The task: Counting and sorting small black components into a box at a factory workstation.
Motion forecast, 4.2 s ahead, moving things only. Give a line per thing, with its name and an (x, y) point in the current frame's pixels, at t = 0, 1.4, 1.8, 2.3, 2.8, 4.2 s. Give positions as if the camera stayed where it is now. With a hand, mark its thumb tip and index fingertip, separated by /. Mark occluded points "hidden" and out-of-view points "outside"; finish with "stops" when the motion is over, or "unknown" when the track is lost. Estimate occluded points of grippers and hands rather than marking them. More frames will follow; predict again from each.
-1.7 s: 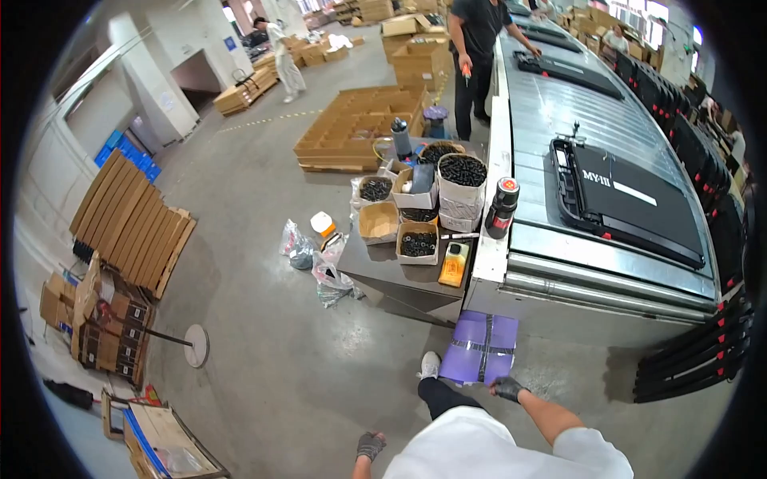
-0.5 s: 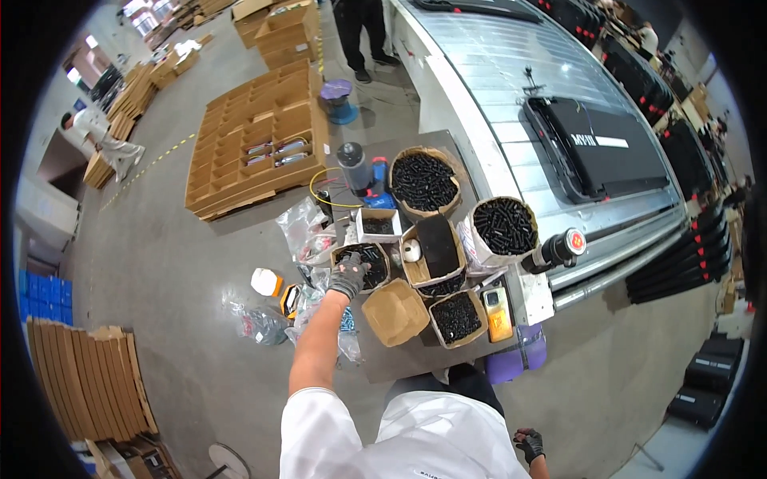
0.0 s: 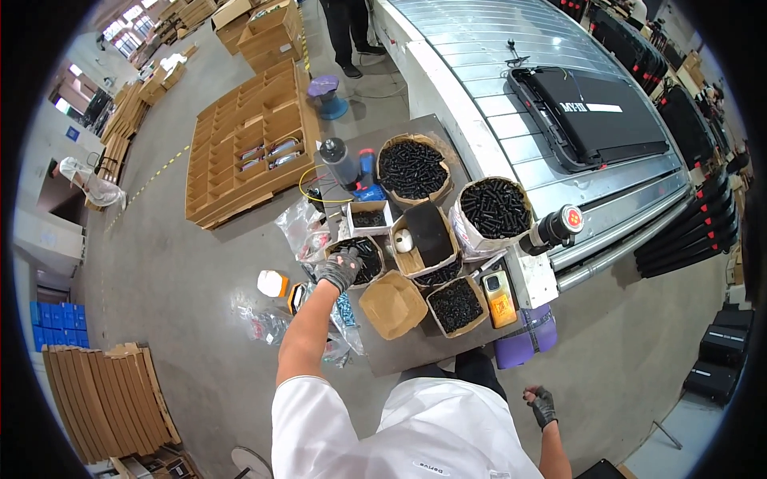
left hand: (351, 267)/(355, 261) (406, 371)/(405, 366) (411, 360)/(412, 354) (414, 364)/(415, 359) (428, 352)/(428, 344) (427, 344)/(426, 336)
right hand: (528, 395)/(527, 392) (459, 303)/(457, 298) (450, 309)/(448, 292) (459, 301)/(455, 296) (464, 293)/(456, 295) (470, 307)/(456, 299)

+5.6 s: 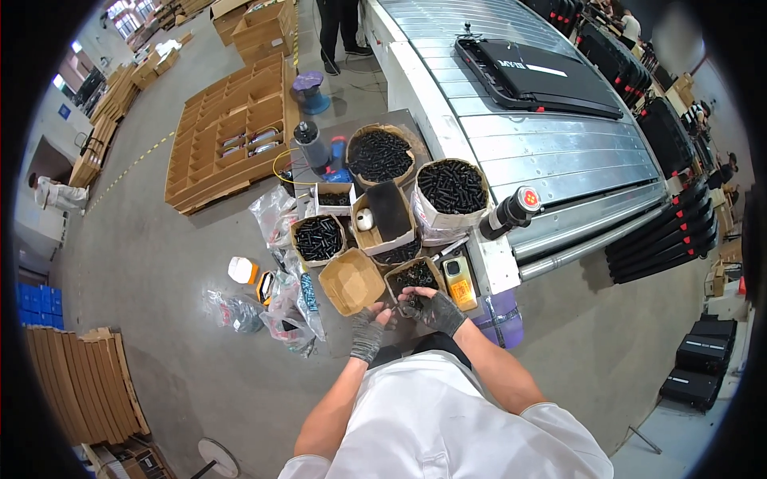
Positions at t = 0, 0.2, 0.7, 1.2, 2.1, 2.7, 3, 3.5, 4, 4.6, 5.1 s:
left hand: (388, 311)/(386, 306) (381, 311)/(381, 307) (391, 311)/(390, 306) (393, 308)/(390, 303) (399, 307)/(392, 301) (394, 305)/(389, 300) (395, 304)/(393, 301) (399, 305)/(401, 300) (385, 312)/(386, 304) (397, 313)/(399, 312) (401, 313)/(404, 311)
right hand: (420, 290)/(409, 293) (423, 293)/(406, 290) (426, 304)/(412, 288) (424, 296)/(413, 292) (416, 302)/(404, 300) (414, 302)/(406, 297) (410, 307)/(404, 300) (411, 309)/(405, 303) (435, 294)/(419, 290) (430, 296)/(417, 292) (427, 296)/(415, 289)

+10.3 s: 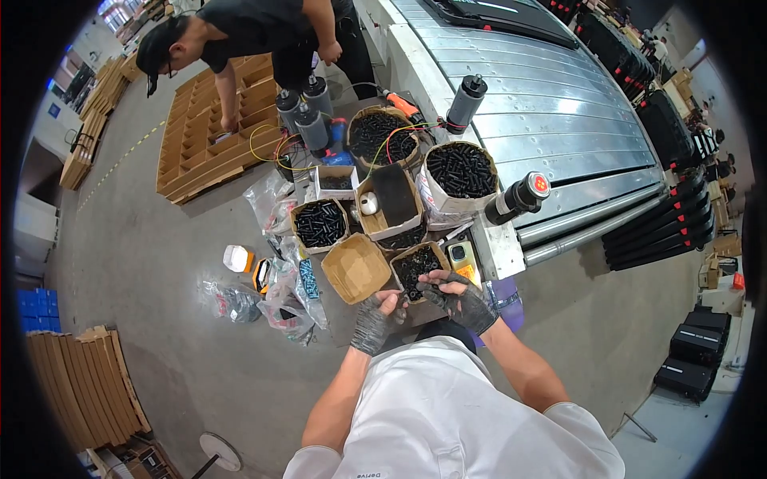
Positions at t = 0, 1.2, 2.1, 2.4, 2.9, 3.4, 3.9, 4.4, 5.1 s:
black bolt: (400, 296) (412, 295) (412, 289) (402, 292) (361, 265) (360, 258) (360, 252) (360, 245) (360, 245)
handful of small black washers: (442, 292) (429, 298) (426, 298) (422, 298) (416, 293) (446, 316) (445, 298) (450, 302) (453, 305)
left hand: (394, 297)/(400, 294) (407, 297)/(412, 296) (411, 294)/(412, 286) (410, 297)/(407, 279) (365, 270)/(363, 267) (366, 250)/(357, 247) (343, 259)/(336, 251) (322, 244)/(324, 239) (333, 238)/(327, 232)
right hand: (447, 288)/(434, 275) (426, 288)/(420, 284) (419, 292)/(417, 285) (419, 291)/(418, 284) (413, 285)/(409, 281) (441, 307)/(438, 304) (450, 288)/(440, 285) (455, 288)/(444, 286) (459, 291)/(450, 288)

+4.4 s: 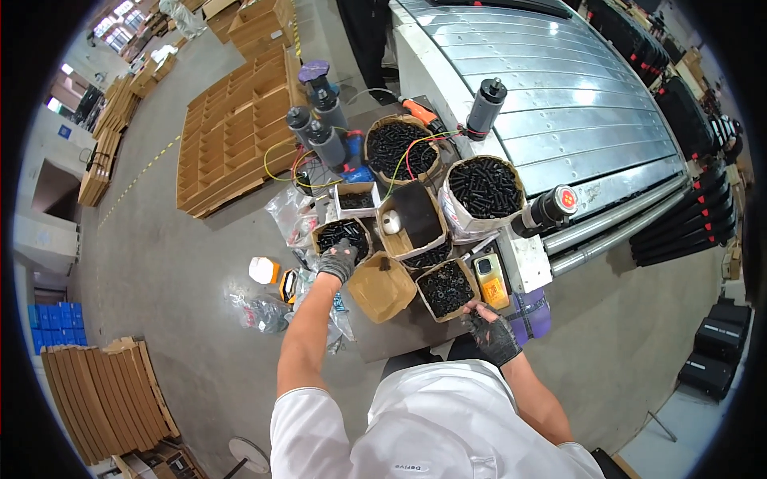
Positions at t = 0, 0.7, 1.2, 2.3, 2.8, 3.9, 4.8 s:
black bolt: hidden hidden (332, 253) (444, 309) (451, 310) (437, 302) (443, 309)
handful of small black washers: (478, 321) (481, 323) (472, 316) (468, 313) (462, 315) (466, 310) (469, 316)
left hand: (349, 262)/(351, 256) (360, 256)/(353, 249) (340, 254)/(338, 253) (442, 312)/(443, 307) (446, 313)/(445, 308) (431, 304)/(434, 298) (435, 313)/(432, 305)
right hand: (483, 307)/(472, 305) (487, 309)/(478, 306) (481, 303)/(464, 297) (476, 312)/(462, 294) (465, 312)/(452, 295) (473, 310)/(462, 291) (468, 306)/(463, 301)

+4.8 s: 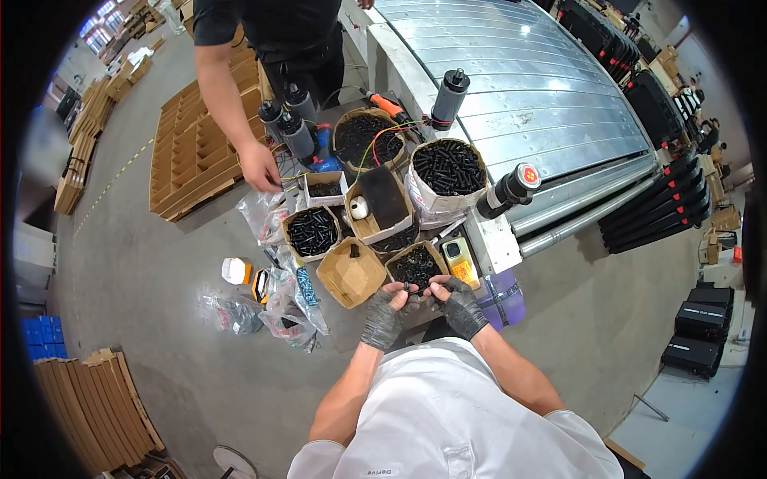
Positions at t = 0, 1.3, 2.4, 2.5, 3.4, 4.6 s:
black bolt: (411, 290) (403, 291) (419, 300) (420, 299) (401, 304) (389, 309)
handful of small black washers: (437, 296) (441, 299) (439, 293) (436, 293) (440, 282) (414, 276)
left hand: (403, 294)/(400, 286) (393, 287)/(395, 283) (414, 298)/(419, 295) (415, 298)/(419, 294) (394, 305)/(401, 298) (383, 309)/(388, 302)
right hand: (436, 285)/(431, 281) (454, 274)/(432, 273) (439, 282)/(431, 283) (435, 281)/(428, 283) (437, 273)/(433, 276) (411, 281)/(412, 275)

